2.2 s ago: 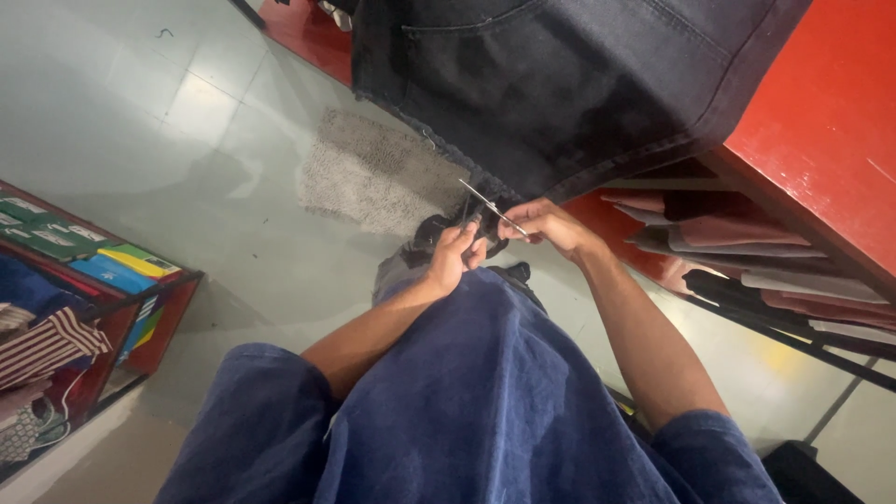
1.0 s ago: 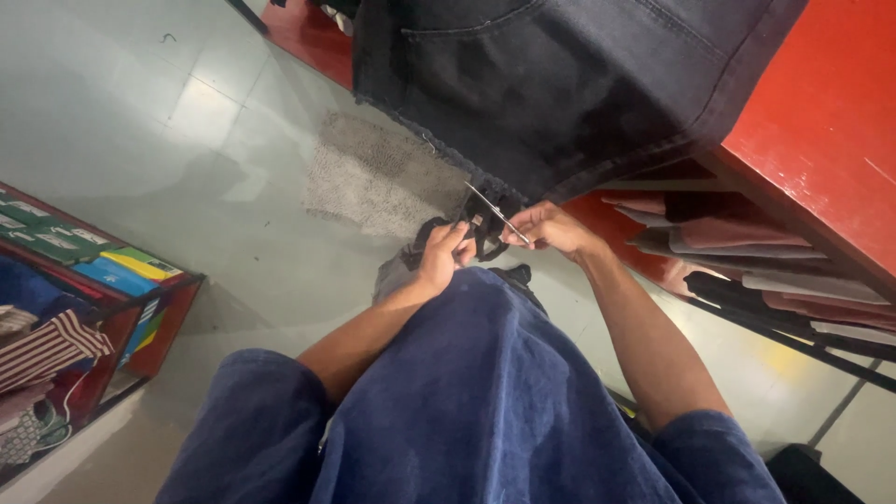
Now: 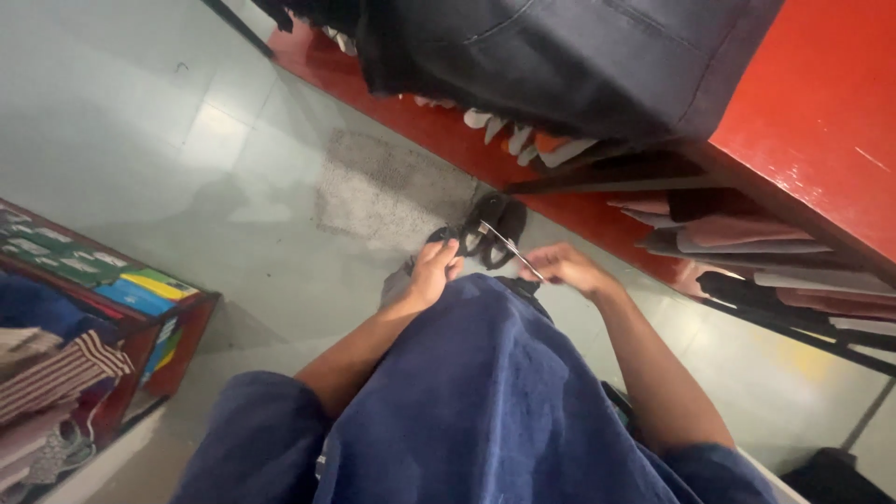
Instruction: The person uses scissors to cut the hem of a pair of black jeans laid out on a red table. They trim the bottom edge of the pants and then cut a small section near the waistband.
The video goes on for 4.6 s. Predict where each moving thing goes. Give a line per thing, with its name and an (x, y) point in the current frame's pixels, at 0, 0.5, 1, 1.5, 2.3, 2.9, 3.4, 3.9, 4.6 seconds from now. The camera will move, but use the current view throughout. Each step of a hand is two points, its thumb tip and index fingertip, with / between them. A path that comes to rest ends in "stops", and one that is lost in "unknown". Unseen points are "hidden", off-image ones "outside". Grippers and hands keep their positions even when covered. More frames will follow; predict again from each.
silver scissors: (512, 248) (599, 356) (572, 412) (614, 382) (582, 280) (598, 299) (642, 209) (603, 77) (564, 53)
black denim scrap: (448, 241) (777, 323) outside outside hidden hidden hidden hidden hidden
left hand: (457, 239)/(452, 269) (723, 317)/(669, 314) outside outside outside outside outside outside outside
right hand: (521, 275)/(521, 273) (597, 365)/(580, 368) (563, 412)/(557, 410) (597, 385)/(597, 393) (566, 304)/(560, 303) (576, 296)/(581, 296) (611, 212)/(624, 204) (644, 113)/(654, 76) (613, 93)/(616, 49)

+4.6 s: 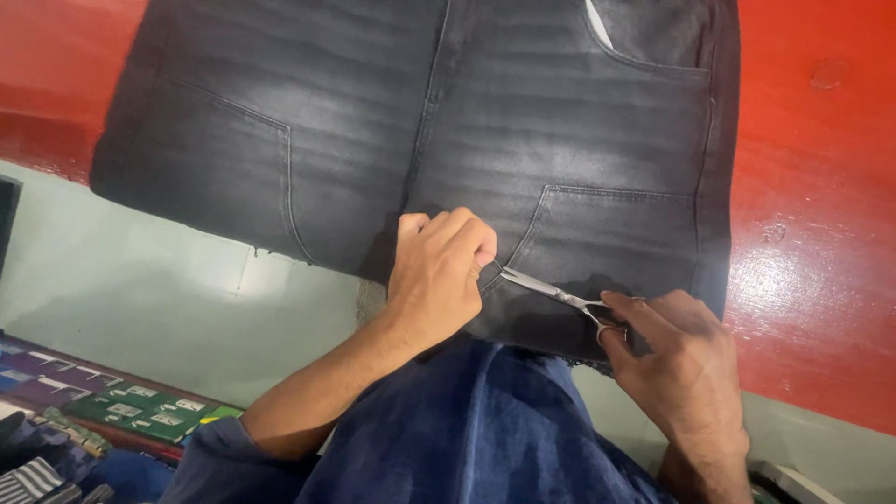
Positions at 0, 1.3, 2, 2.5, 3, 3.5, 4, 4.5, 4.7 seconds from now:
silver scissors: (563, 295) (659, 263) (670, 269) (781, 205) (770, 162) (758, 160) (778, 178) stops
left hand: (444, 272)/(475, 267) (154, 306)/(167, 319) outside (683, 117)/(673, 121) (649, 97)/(683, 101) (697, 51)/(697, 63) outside outside outside
right hand: (613, 324)/(607, 297) (662, 299)/(683, 281) (682, 305)/(693, 283) (795, 234)/(805, 235) (821, 190)/(811, 171) (788, 184)/(782, 155) (809, 217)/(808, 187) (804, 216)/(807, 193) (807, 215)/(813, 185)

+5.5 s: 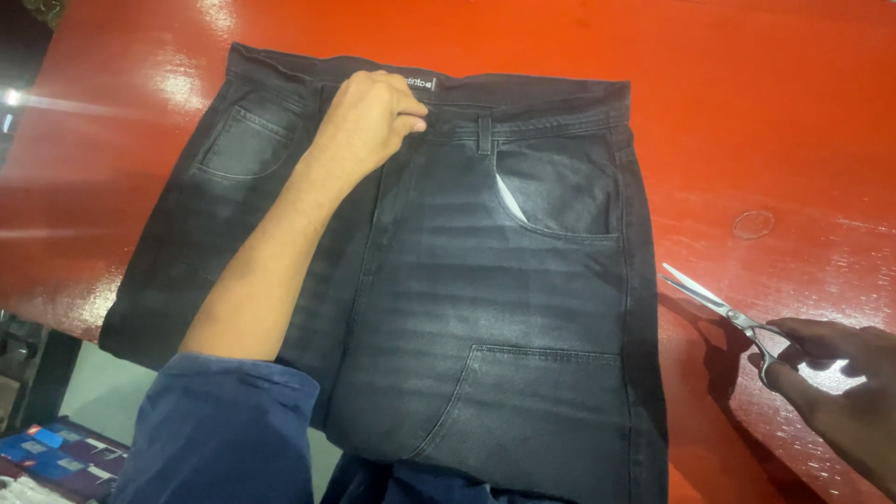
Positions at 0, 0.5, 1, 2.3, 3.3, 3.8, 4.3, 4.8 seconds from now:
silver scissors: (736, 318) (644, 253) (475, 136) (465, 134) (557, 70) (845, 355) outside outside
black cut-off jeans: (385, 266) (385, 266) (385, 266) (385, 266) (385, 266) (381, 264) (394, 282) (482, 262)
left hand: (421, 124)/(425, 115) (405, 103)/(407, 112) (411, 93)/(409, 104) (412, 106)/(412, 117) (305, 45)/(354, 83) (418, 76)/(403, 103) (111, 282)/(77, 275) (195, 348)/(200, 316)
right hand: (763, 360)/(766, 325) (671, 288)/(678, 263) (517, 168)/(506, 142) (502, 162)/(499, 138) (565, 124)/(591, 128) (766, 385)/(769, 397) outside outside

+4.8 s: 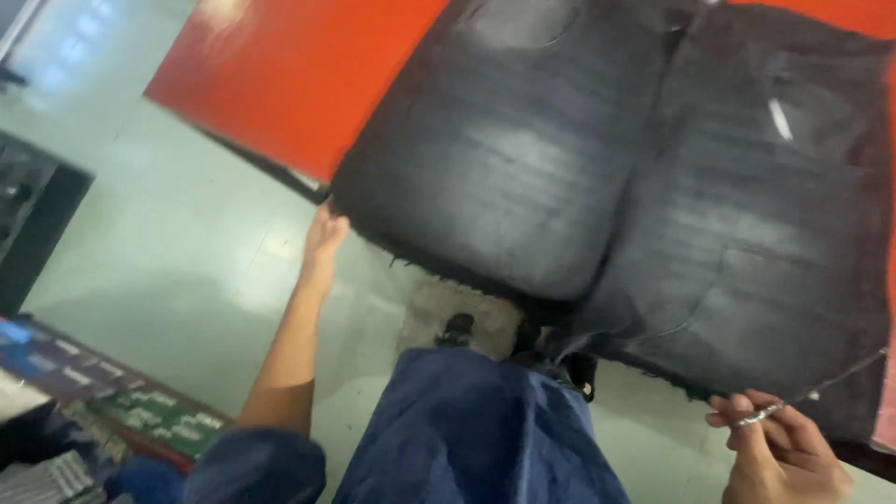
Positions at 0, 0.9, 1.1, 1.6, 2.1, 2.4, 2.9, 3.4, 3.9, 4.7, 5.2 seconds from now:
silver scissors: (784, 405) outside outside (786, 503) (731, 478) (551, 416) (393, 314) (383, 302) (390, 334) (438, 375) (498, 395)
black cut-off jeans: (630, 196) (575, 246) (576, 249) (580, 241) stops
left hand: (346, 222)/(341, 195) (320, 326)/(325, 314) (330, 315)/(317, 293) (332, 304)/(328, 290) (318, 306)/(325, 303) (316, 308)/(332, 308) (334, 310)/(336, 311) (341, 315)/(342, 322) (331, 315)/(334, 320) (266, 319)/(262, 314) (409, 309)/(407, 300)
right hand: (742, 389)/(743, 393) (752, 492)/(748, 497) (748, 494)/(742, 493) (746, 493)/(746, 488) (690, 485)/(694, 485) (551, 449)/(562, 419) (427, 345)/(426, 318) (403, 326)/(406, 304) (417, 360)/(414, 334) (457, 405)/(458, 379) (502, 431)/(506, 412)

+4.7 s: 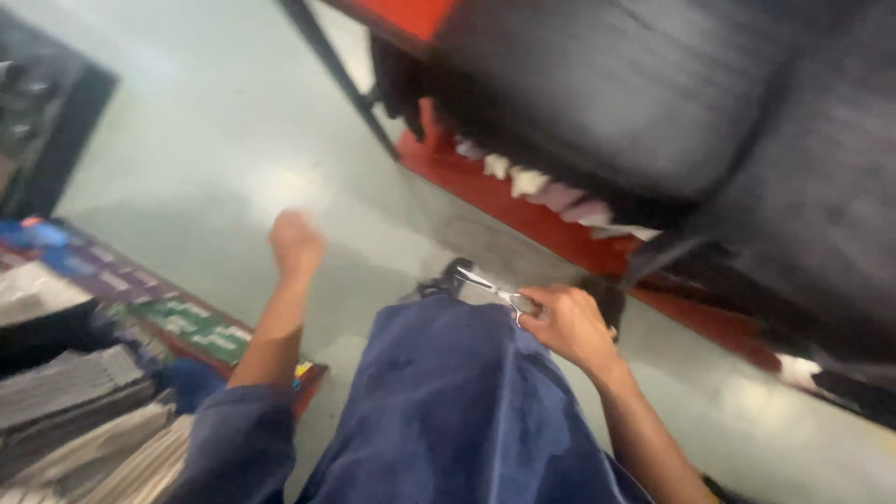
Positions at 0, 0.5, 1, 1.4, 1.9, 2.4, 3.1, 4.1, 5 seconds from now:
silver scissors: (500, 293) (556, 321) (632, 386) (718, 336) (716, 288) (717, 285) (714, 318) (697, 327) (716, 329)
black cut-off jeans: (714, 140) (714, 140) (698, 157) (702, 149) (699, 147) stops
left hand: (316, 230)/(311, 225) (468, 227)/(464, 220) (680, 256)/(677, 224) (713, 258)/(683, 224) (695, 255)/(688, 226) (697, 255)/(687, 229) (675, 276)/(664, 218) (685, 270)/(672, 219) (717, 272)/(705, 212)
right hand: (519, 323)/(521, 299) (558, 356)/(562, 338) (600, 378)/(614, 380) (695, 352)/(717, 349) (708, 329)/(735, 309) (709, 323)/(730, 310) (679, 347)/(707, 337) (679, 358)/(699, 353) (704, 363)/(724, 353)

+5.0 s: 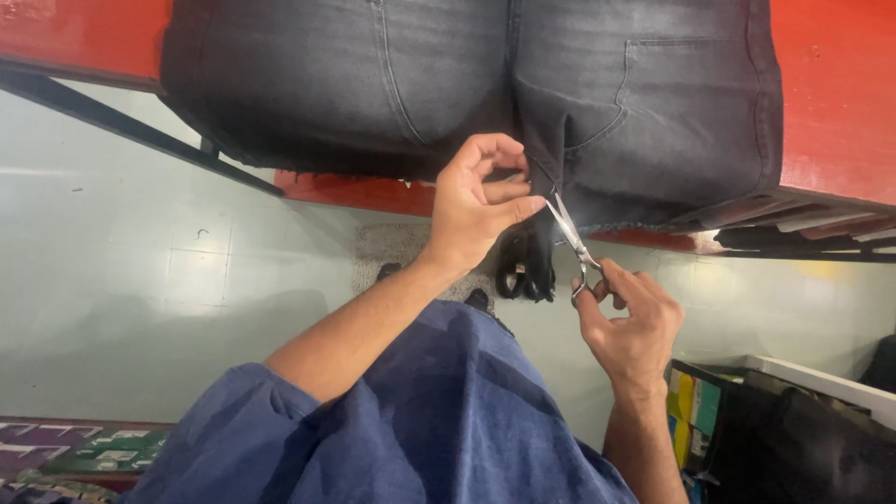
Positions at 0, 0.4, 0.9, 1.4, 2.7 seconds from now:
silver scissors: (578, 248) (580, 240) (590, 234) (581, 218) (666, 262)
left hand: (546, 201)/(517, 151) (549, 204)/(537, 151) (552, 193)/(538, 143) (552, 188)/(539, 145) (483, 216)/(463, 171)
right hand: (581, 281)/(591, 266) (580, 271)/(590, 262) (596, 263)/(610, 240) (578, 249)/(594, 228) (630, 277)/(642, 275)

